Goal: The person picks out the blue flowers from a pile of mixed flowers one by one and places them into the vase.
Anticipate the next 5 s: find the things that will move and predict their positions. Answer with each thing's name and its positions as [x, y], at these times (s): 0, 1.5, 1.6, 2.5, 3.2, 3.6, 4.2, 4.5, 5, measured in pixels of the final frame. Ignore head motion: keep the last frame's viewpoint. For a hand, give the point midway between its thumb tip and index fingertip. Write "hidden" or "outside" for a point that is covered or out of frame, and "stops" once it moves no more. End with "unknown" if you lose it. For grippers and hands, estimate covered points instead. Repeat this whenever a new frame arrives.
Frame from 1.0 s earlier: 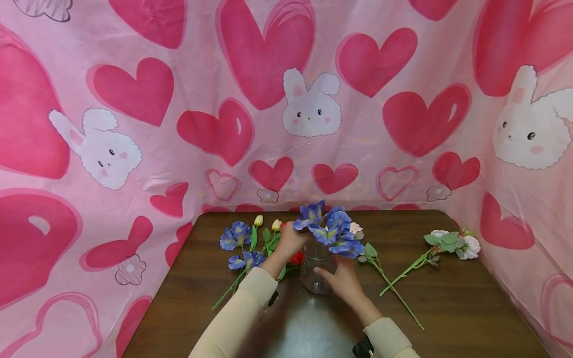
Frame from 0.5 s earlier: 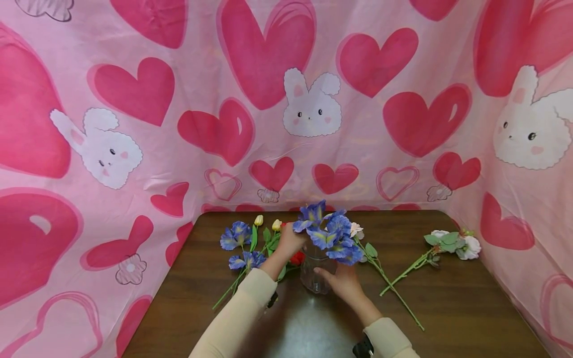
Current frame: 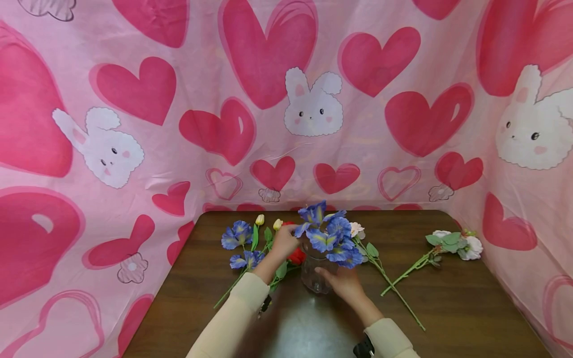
left hand: [309, 237] [248, 253] [244, 260] [240, 297] [235, 284] [235, 285] [233, 268] [245, 266] [271, 279]

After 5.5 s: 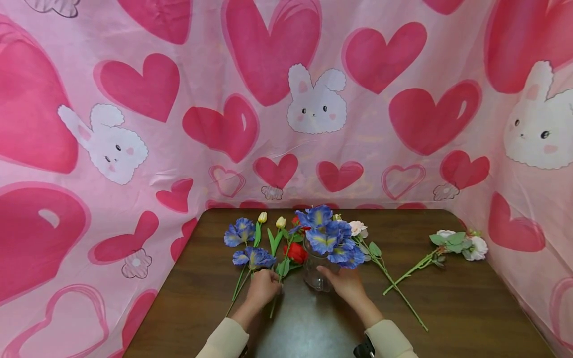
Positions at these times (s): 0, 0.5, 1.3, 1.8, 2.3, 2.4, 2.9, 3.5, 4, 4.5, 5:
blue iris: [253, 260] [253, 260] [253, 260] [253, 260] [253, 260] [253, 260] [253, 260] [252, 259] [254, 255] [257, 248] [251, 231]
left hand: [279, 289] [277, 294] [269, 276] [240, 279] [229, 306] [228, 309] [224, 318] [223, 318] [225, 313] [228, 309] [241, 295]

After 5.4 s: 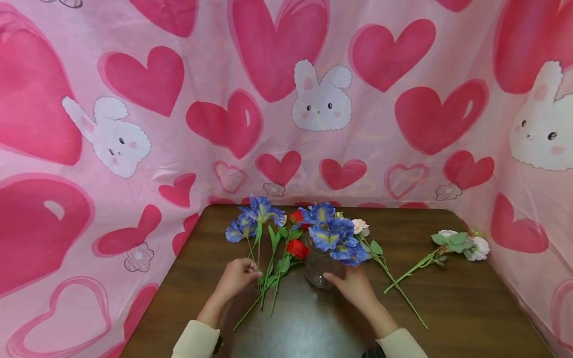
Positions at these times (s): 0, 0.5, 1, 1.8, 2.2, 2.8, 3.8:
blue iris: [261, 215] [267, 202] [282, 205] [301, 224] [304, 231] [306, 226] [307, 196]
left hand: [258, 278] [272, 267] [291, 272] [310, 283] [314, 286] [313, 285] [315, 258]
right hand: [330, 262] [325, 275] [311, 274] [307, 250] [310, 252] [311, 249] [312, 215]

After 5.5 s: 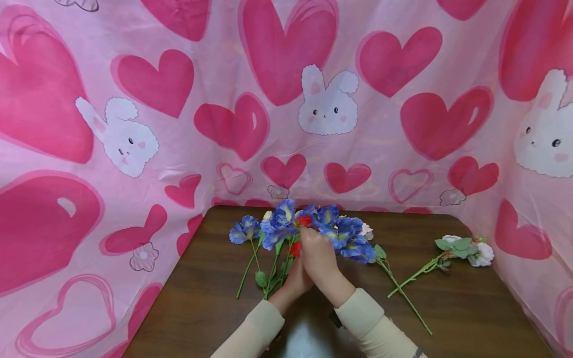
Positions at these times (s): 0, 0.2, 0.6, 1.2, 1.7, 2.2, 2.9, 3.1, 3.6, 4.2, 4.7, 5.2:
blue iris: [281, 226] [285, 224] [296, 221] [301, 222] [301, 223] [298, 228] [298, 233] stops
right hand: [303, 238] [308, 242] [313, 240] [319, 241] [318, 242] [318, 241] [314, 245] [315, 255] [331, 277] [338, 259] [336, 253] [334, 253]

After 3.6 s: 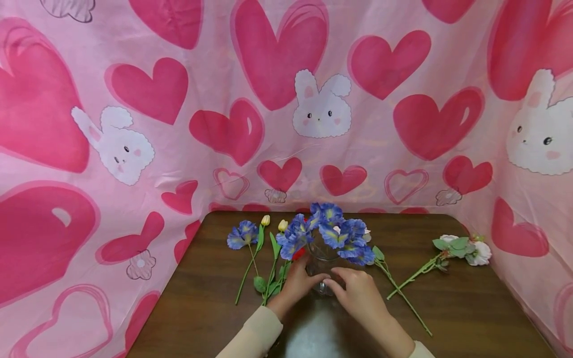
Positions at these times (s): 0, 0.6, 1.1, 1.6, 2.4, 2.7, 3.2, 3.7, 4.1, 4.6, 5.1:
blue iris: [244, 236] [244, 236] [244, 236] [244, 236] [244, 236] [244, 236] [244, 236] [244, 236] [245, 235] [245, 234] [243, 223]
left hand: [324, 265] [324, 261] [325, 262] [324, 262] [320, 262] [300, 255] [261, 256] [257, 278] [260, 284] [257, 285] [255, 280]
right hand: [328, 280] [335, 261] [334, 256] stops

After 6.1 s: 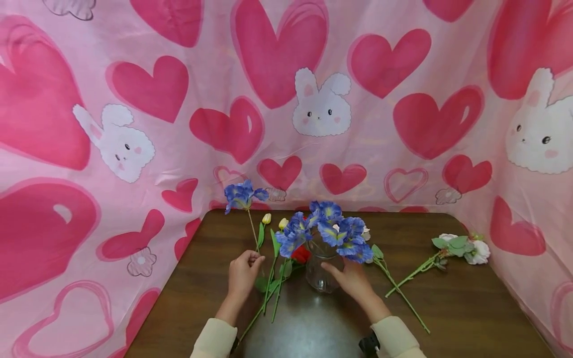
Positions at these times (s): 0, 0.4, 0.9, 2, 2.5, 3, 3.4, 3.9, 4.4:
blue iris: [244, 199] [251, 191] [273, 201] [330, 232] [332, 230] [343, 213] [334, 216] [318, 237] [317, 243]
left hand: [260, 261] [268, 257] [286, 266] [327, 293] [329, 293] [318, 275] [321, 267] [327, 261] [327, 263]
right hand: [330, 254] [331, 260] [319, 275] [330, 253] [332, 251] [346, 235] [342, 228] [328, 246] [326, 260]

